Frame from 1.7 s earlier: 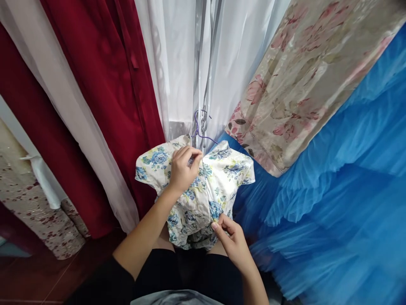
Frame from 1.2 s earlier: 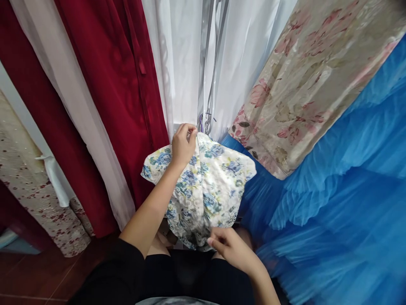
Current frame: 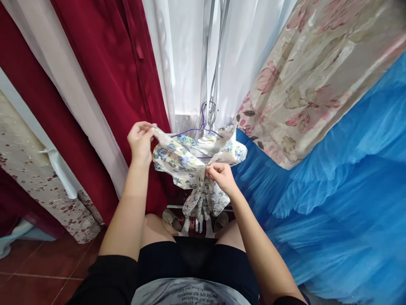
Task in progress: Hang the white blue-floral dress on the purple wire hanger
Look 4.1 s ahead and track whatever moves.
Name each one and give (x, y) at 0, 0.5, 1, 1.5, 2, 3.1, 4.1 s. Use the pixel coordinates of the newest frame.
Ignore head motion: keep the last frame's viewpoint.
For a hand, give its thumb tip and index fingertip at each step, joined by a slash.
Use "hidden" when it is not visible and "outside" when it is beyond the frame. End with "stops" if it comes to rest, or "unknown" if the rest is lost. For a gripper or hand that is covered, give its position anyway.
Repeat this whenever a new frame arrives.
white blue-floral dress: (200, 174) (207, 196) (217, 233) (224, 185) (201, 187) (204, 177) (209, 179)
purple wire hanger: (203, 136) (203, 136) (203, 136) (203, 136) (203, 136) (205, 122) (228, 120)
left hand: (157, 130)/(150, 127) (190, 178)/(187, 179) (225, 207)/(225, 193) (199, 186)/(191, 196) (167, 170)/(165, 169) (182, 127)/(176, 131) (194, 148)/(205, 159)
right hand: (206, 167)/(208, 177) (207, 206)/(207, 201) (219, 207)/(216, 213) (246, 140)/(248, 147) (230, 145)/(230, 148) (245, 126)/(244, 132) (268, 155)/(264, 160)

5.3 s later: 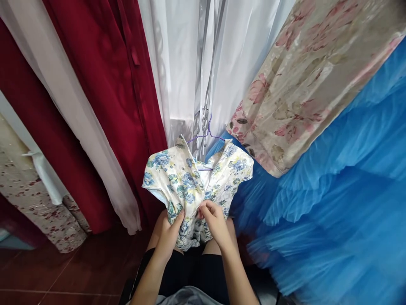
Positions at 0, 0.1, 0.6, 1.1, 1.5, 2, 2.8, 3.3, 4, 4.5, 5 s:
white blue-floral dress: (193, 191) (193, 189) (198, 183) (195, 182) (197, 184) (197, 192) (197, 187) (206, 195) (227, 246) (215, 209) (203, 191)
right hand: (199, 204)/(199, 214) (201, 204)/(202, 214) (201, 208)/(202, 218) (202, 189)/(202, 197) (208, 148)/(206, 154) (207, 156)/(207, 162) (195, 184)/(194, 191) (224, 192)/(220, 196) (238, 237)/(240, 233) (239, 164)/(239, 161) (229, 153)/(231, 156)

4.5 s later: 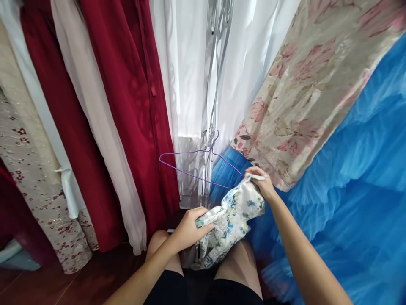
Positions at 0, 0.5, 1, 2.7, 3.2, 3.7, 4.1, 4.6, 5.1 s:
white blue-floral dress: (225, 222) (213, 204) (206, 190) hidden hidden (194, 208) (193, 207) (200, 200) (204, 197)
purple wire hanger: (206, 164) (206, 164) (206, 164) hidden hidden (206, 155) stops
left hand: (212, 223)/(208, 223) (174, 186)/(175, 184) (167, 163)/(166, 163) unknown
right hand: (247, 177)/(246, 174) (237, 166)/(239, 169) (231, 168)/(226, 166) unknown

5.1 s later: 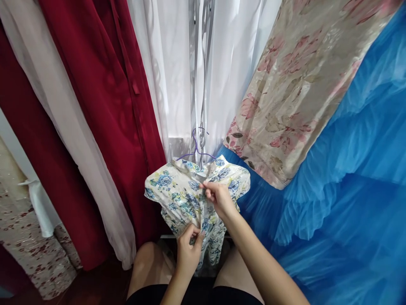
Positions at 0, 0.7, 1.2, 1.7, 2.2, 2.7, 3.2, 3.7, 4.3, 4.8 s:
white blue-floral dress: (197, 205) (199, 207) (197, 192) (205, 195) (212, 207) (227, 227) (235, 231) (195, 199) (195, 186) (200, 193)
left hand: (202, 231)/(200, 240) (198, 174)/(202, 169) (156, 156)/(157, 159) (143, 168)/(144, 169) unknown
right hand: (204, 183)/(203, 190) (205, 173)/(204, 180) (201, 189)/(204, 197) (203, 202)/(209, 211) (225, 214)/(227, 225) (230, 221)/(226, 224) (247, 199)/(258, 203) (214, 162)/(213, 160) (216, 162)/(213, 162) (225, 163)/(229, 171)

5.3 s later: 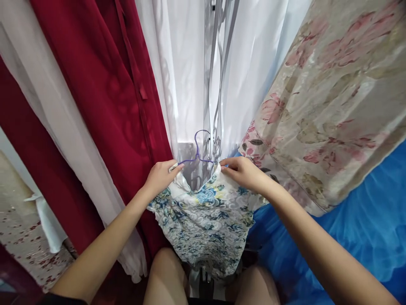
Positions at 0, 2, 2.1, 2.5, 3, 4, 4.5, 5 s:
white blue-floral dress: (206, 220) (221, 239) (213, 240) (213, 249) (216, 237) (215, 233) (224, 256) (213, 227)
purple wire hanger: (199, 164) (222, 181) stops
right hand: (221, 170)/(220, 176) (293, 216)/(301, 205) (274, 246)/(279, 236) (222, 283)/outside (230, 289)/outside (231, 205)/(230, 215) (233, 207)/(230, 214) (217, 217)/(214, 224)

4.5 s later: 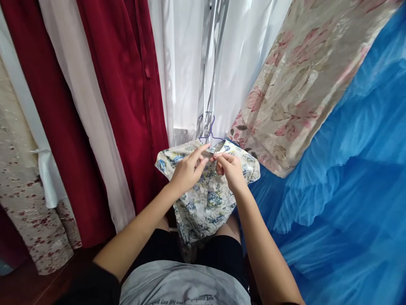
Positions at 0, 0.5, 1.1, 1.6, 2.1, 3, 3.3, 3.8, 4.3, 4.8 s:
white blue-floral dress: (206, 191) (200, 180) (214, 197) (203, 234) (225, 228) (236, 226) (228, 208) (206, 199) (201, 185) (200, 193)
left hand: (206, 162)/(211, 150) (161, 130)/(165, 132) (178, 180)/(181, 181) (203, 192)/(209, 188) (199, 231)/(201, 211) (219, 220)/(219, 210) (207, 221)/(201, 224) (176, 200)/(165, 205) (156, 135)/(159, 139) (185, 137)/(172, 144)
right hand: (216, 154)/(213, 162) (203, 171)/(201, 179) (228, 191)/(225, 190) (201, 203)/(199, 207) (230, 188)/(240, 188) (256, 194)/(253, 193) unknown

